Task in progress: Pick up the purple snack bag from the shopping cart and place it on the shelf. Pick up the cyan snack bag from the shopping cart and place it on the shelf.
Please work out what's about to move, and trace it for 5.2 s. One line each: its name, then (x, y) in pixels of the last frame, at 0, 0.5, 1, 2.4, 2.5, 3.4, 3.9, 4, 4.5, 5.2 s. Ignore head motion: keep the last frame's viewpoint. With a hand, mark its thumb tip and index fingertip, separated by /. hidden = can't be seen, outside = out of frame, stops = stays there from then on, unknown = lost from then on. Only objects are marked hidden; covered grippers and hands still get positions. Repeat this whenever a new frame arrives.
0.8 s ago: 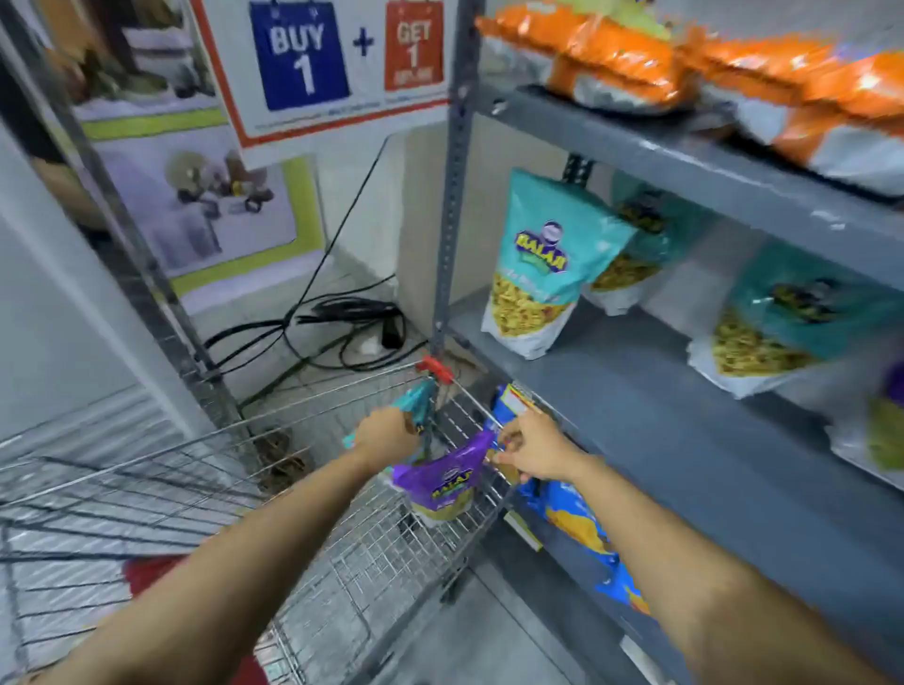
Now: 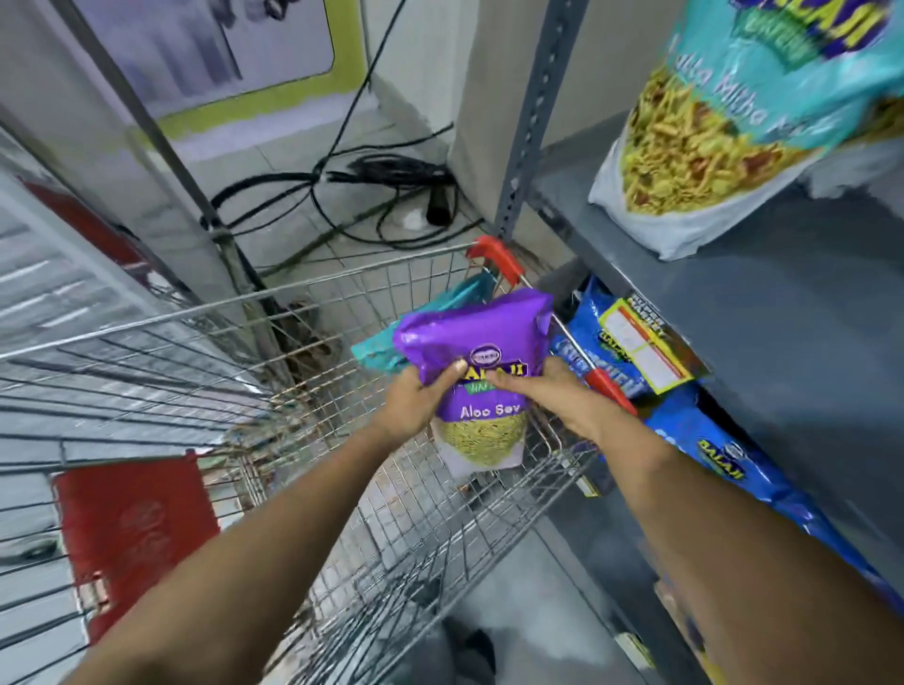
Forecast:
purple Aloo Sev snack bag: (479, 381) (752, 323) outside hidden hidden hidden outside stops
cyan Khatta Mitha snack bag: (384, 343) (384, 343) (384, 343) (384, 343) (428, 346) (825, 288) outside outside outside outside
left hand: (462, 368)/(465, 369) outside/(898, 212) unknown
right hand: (485, 377)/(492, 363) outside/(900, 223) outside (471, 391)/(480, 369) (461, 383)/(470, 344) (742, 298)/(775, 287) outside outside (876, 386)/outside (867, 425)/outside

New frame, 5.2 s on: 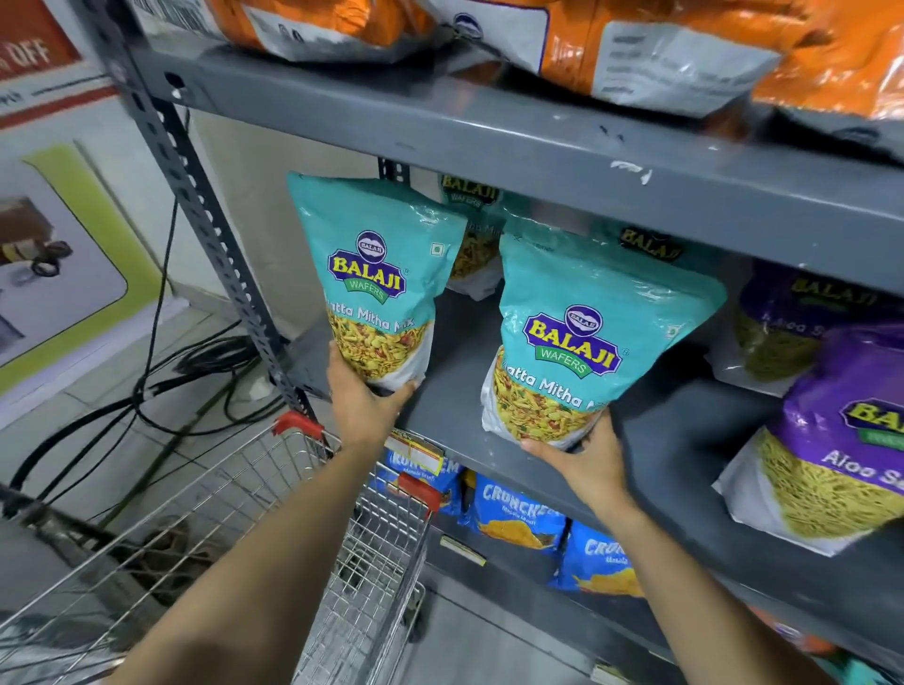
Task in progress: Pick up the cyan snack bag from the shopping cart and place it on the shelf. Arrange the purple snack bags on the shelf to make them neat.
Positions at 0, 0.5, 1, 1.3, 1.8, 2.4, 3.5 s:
purple Aloo Sev snack bag: (833, 445) (833, 445) (833, 445) (833, 445) (852, 432) (818, 434) (818, 433)
left hand: (418, 381)/(343, 338) (427, 380)/(348, 336) (427, 387)/(348, 344) (487, 427)/(484, 415) (864, 561)/(764, 435) (812, 551)/(752, 465) (809, 553)/(746, 473)
right hand: (520, 447)/(571, 396) (528, 456)/(576, 401) (529, 456)/(576, 400) (644, 489)/(666, 458) outside outside outside

